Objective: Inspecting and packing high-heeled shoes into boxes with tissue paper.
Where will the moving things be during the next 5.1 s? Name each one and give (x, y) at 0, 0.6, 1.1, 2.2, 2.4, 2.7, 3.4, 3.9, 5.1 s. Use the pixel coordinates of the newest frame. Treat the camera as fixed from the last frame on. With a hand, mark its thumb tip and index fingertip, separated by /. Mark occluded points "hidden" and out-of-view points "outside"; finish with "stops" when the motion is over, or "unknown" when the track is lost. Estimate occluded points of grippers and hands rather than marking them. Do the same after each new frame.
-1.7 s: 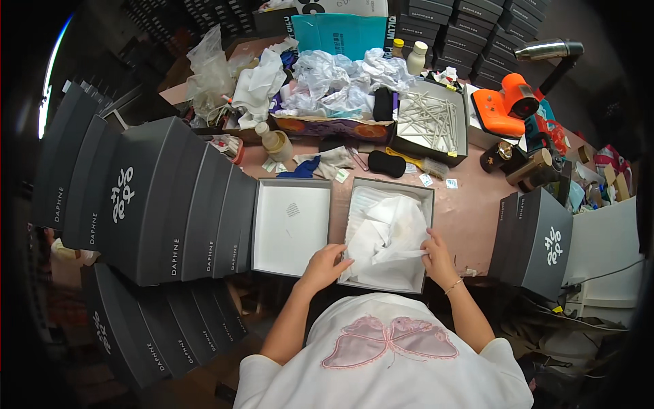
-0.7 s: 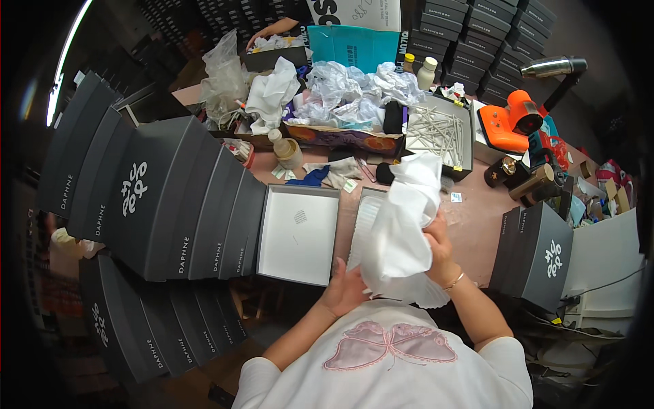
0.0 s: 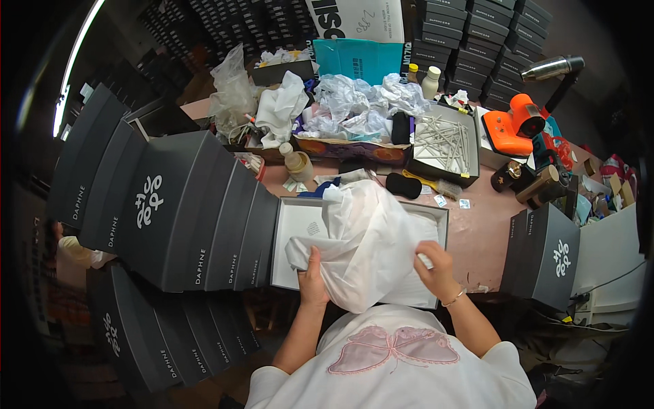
white dust bag: (360, 243) (391, 239) (349, 226) (359, 242) (381, 254) (362, 229) (305, 221) stops
champagne satin high-heeled shoe: hidden hidden hidden hidden hidden hidden (380, 250) (375, 248) (368, 270)
left hand: (313, 246)/(319, 236) (339, 252)/(349, 242) (318, 239)/(328, 227) (322, 248)/(329, 233) (341, 259)/(337, 244) (278, 231)/(292, 220) (362, 237)/(375, 227) (373, 252)/(343, 225) (348, 253)/(368, 255)
right hand: (403, 273)/(403, 251) (328, 284)/(313, 275) (383, 266)/(382, 249) (386, 261)/(379, 249) (405, 248)/(384, 243) (424, 237)/(409, 229) (400, 229)/(396, 217) (377, 260)/(376, 272) (383, 261)/(389, 252)

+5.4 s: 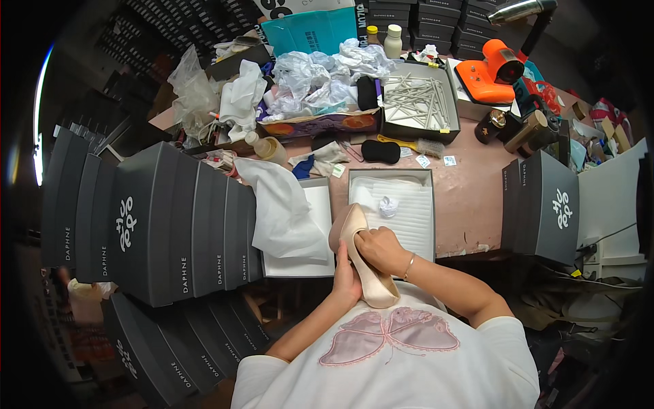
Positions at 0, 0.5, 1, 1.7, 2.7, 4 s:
champagne satin high-heeled shoe: (363, 256) (347, 247) (361, 233) (361, 269) (342, 272) (348, 259)
white toe-shaping insert: (359, 234) (404, 213) (397, 220) (384, 234) (384, 234) (349, 252)
left hand: (340, 240)/(359, 236) (319, 235)/(344, 231) (350, 252)/(315, 211) (338, 280)/(328, 237) (299, 225)/(316, 229) (320, 234)/(350, 228)
right hand: (365, 249)/(366, 245) (410, 224)/(408, 205) (377, 218)/(363, 198) (370, 274)/(345, 244) (322, 271)/(325, 266) (367, 268)/(368, 263)

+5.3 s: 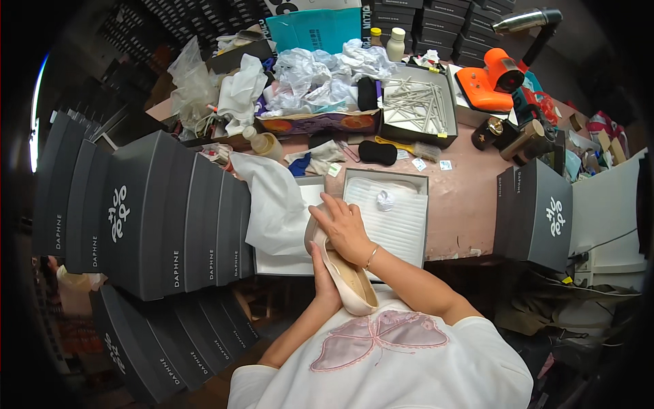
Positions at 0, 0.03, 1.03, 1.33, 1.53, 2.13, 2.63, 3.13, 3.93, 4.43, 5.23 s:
champagne satin high-heeled shoe: (341, 266) (343, 265) (347, 260) (354, 262) (358, 264) (461, 216) (457, 232) stops
ribbed white foam sheet: (390, 225) (390, 225) (390, 225) (390, 225) (390, 225) (390, 225) (390, 225) (423, 224) (259, 195) (269, 211) (269, 212)
white dust bag: hidden hidden hidden hidden hidden hidden hidden hidden (369, 225) (380, 219) (384, 207)
crumpled tissue paper ball: (385, 199) (385, 199) (345, 243) (350, 246) (359, 246) hidden hidden hidden hidden hidden hidden
left hand: (308, 244)/(343, 238) (309, 244)/(344, 239) (323, 237)/(357, 235) (328, 237)/(362, 238) (337, 237)/(373, 247) (399, 216)/(385, 191) (358, 244)/(354, 234) (388, 265)/(390, 243) (333, 219)/(321, 202) (331, 220)/(325, 208) (363, 227)/(369, 216)
right hand: (331, 230)/(320, 211) (329, 229)/(316, 206) (349, 265)/(345, 253) (360, 250)/(356, 238) (358, 248)/(365, 203) (463, 239)/(459, 216) (409, 258)/(404, 239) (470, 243)/(468, 238) (396, 160)/(389, 154) (384, 220)/(388, 227) (379, 245)/(392, 243)

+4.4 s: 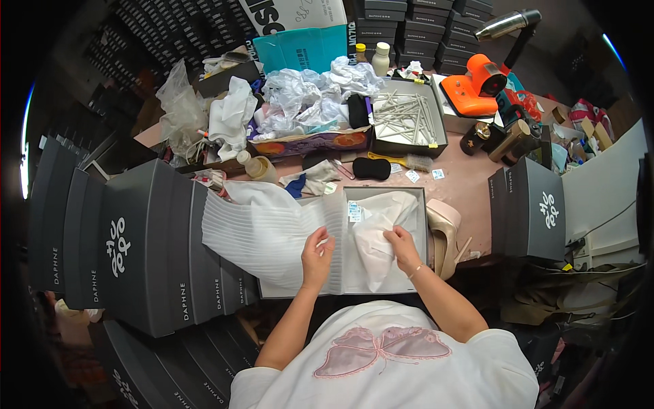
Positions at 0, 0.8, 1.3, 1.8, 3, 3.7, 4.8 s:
white dust bag: (380, 233) (384, 221) (386, 247) (402, 256) (392, 231) stops
champagne satin high-heeled shoe: hidden hidden hidden hidden (439, 200) (345, 223) (351, 258)
white shoe support stick: hidden hidden hidden hidden (451, 208) (371, 251) hidden
left hand: (332, 239)/(325, 228) (366, 243)/(370, 232) (365, 237)/(367, 230) (362, 237)/(379, 235) (407, 272)/(403, 240) (349, 238)/(342, 222) (325, 249)/(352, 241)
right hand: (384, 233)/(388, 240) (387, 259)/(399, 255) (413, 249)/(411, 244) (442, 243)/(437, 223) (462, 228)/(462, 219) (375, 264)/(381, 264) (359, 248)/(361, 242)

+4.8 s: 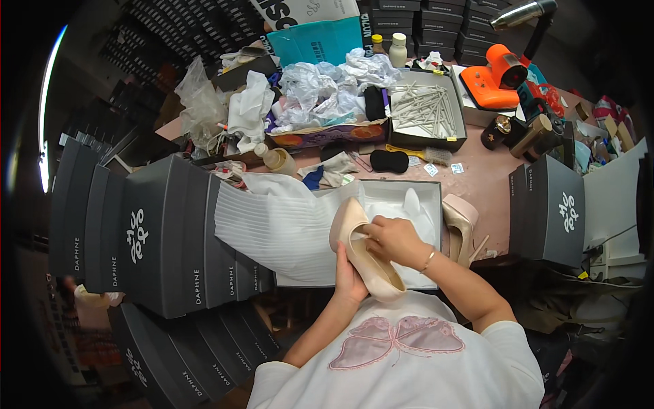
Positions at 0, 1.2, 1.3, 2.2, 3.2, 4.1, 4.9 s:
champagne satin high-heeled shoe: (363, 251) (385, 272) (392, 280) (387, 270) (369, 265) (352, 257) (377, 263)
white toe-shaping insert: (360, 231) (400, 198) (400, 198) (400, 198) (400, 198) (400, 198) (373, 246)
left hand: (337, 241)/(365, 234) (370, 292)/(354, 248) (377, 299)/(355, 261) (376, 261)/(367, 233) (336, 222)/(345, 222) (316, 242)/(342, 235) (345, 251)/(374, 245)
right hand: (370, 241)/(372, 235) (396, 274)/(370, 233) (398, 295)/(374, 251) (396, 277)/(385, 241) (355, 263)/(355, 257) (372, 268)/(357, 265) (378, 264)/(380, 259)

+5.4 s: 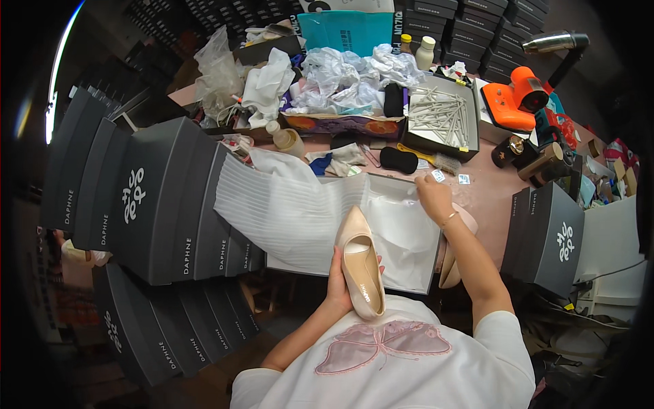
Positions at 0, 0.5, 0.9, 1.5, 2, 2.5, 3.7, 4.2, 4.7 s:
champagne satin high-heeled shoe: (456, 245) (456, 245) (456, 245) (456, 245) (456, 245) (456, 245) (456, 244) (473, 239) (429, 240)
champagne satin high-heeled shoe: (360, 262) (376, 256) (376, 265) (363, 257) (372, 254) (393, 253) (409, 225) (400, 220) (389, 231)
crumpled tissue paper ball: hidden hidden hidden (414, 197) (374, 243) hidden hidden hidden hidden
small white foam pad: (421, 184) (380, 244) (372, 242) (361, 239) hidden hidden hidden hidden hidden
left hand: (334, 246)/(366, 246) (369, 244)/(378, 240) (370, 248)/(383, 247) (346, 245)/(369, 246) (345, 238)/(375, 236) (383, 241)/(407, 253) (402, 248)/(411, 243) (395, 231)/(401, 191) (389, 238)/(390, 202)
right hand: (418, 191)/(419, 187) (388, 252)/(386, 241) (370, 236)/(363, 201) (411, 209)/(408, 204) (375, 254)/(380, 243) (399, 232)/(410, 192) (456, 268)/(456, 263) (474, 250)/(479, 212) (432, 241)/(429, 212)

